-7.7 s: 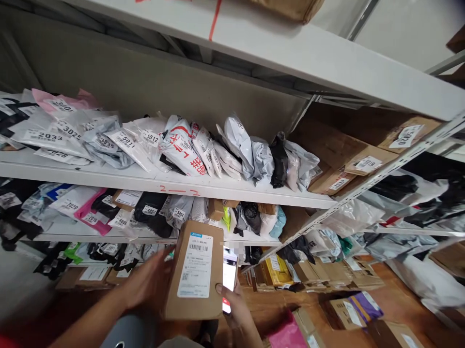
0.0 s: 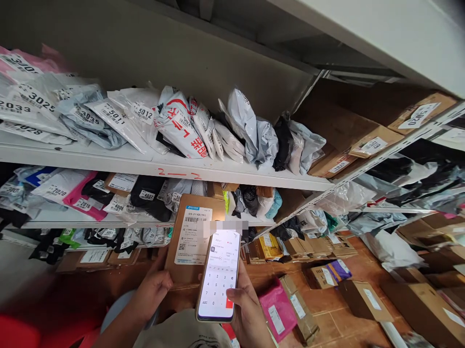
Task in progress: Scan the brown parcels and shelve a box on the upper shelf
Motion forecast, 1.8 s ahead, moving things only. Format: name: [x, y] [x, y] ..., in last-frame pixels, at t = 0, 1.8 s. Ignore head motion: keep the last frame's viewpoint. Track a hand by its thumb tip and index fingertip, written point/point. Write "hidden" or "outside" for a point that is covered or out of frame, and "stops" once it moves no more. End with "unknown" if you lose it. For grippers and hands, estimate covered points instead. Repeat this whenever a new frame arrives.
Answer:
smartphone: [219, 274] [273, 243]
brown cardboard box with white and blue label: [193, 242] [236, 225]
left hand: [172, 279]/[165, 292] [217, 248]/[223, 235]
right hand: [227, 291]/[226, 252] [286, 254]/[281, 231]

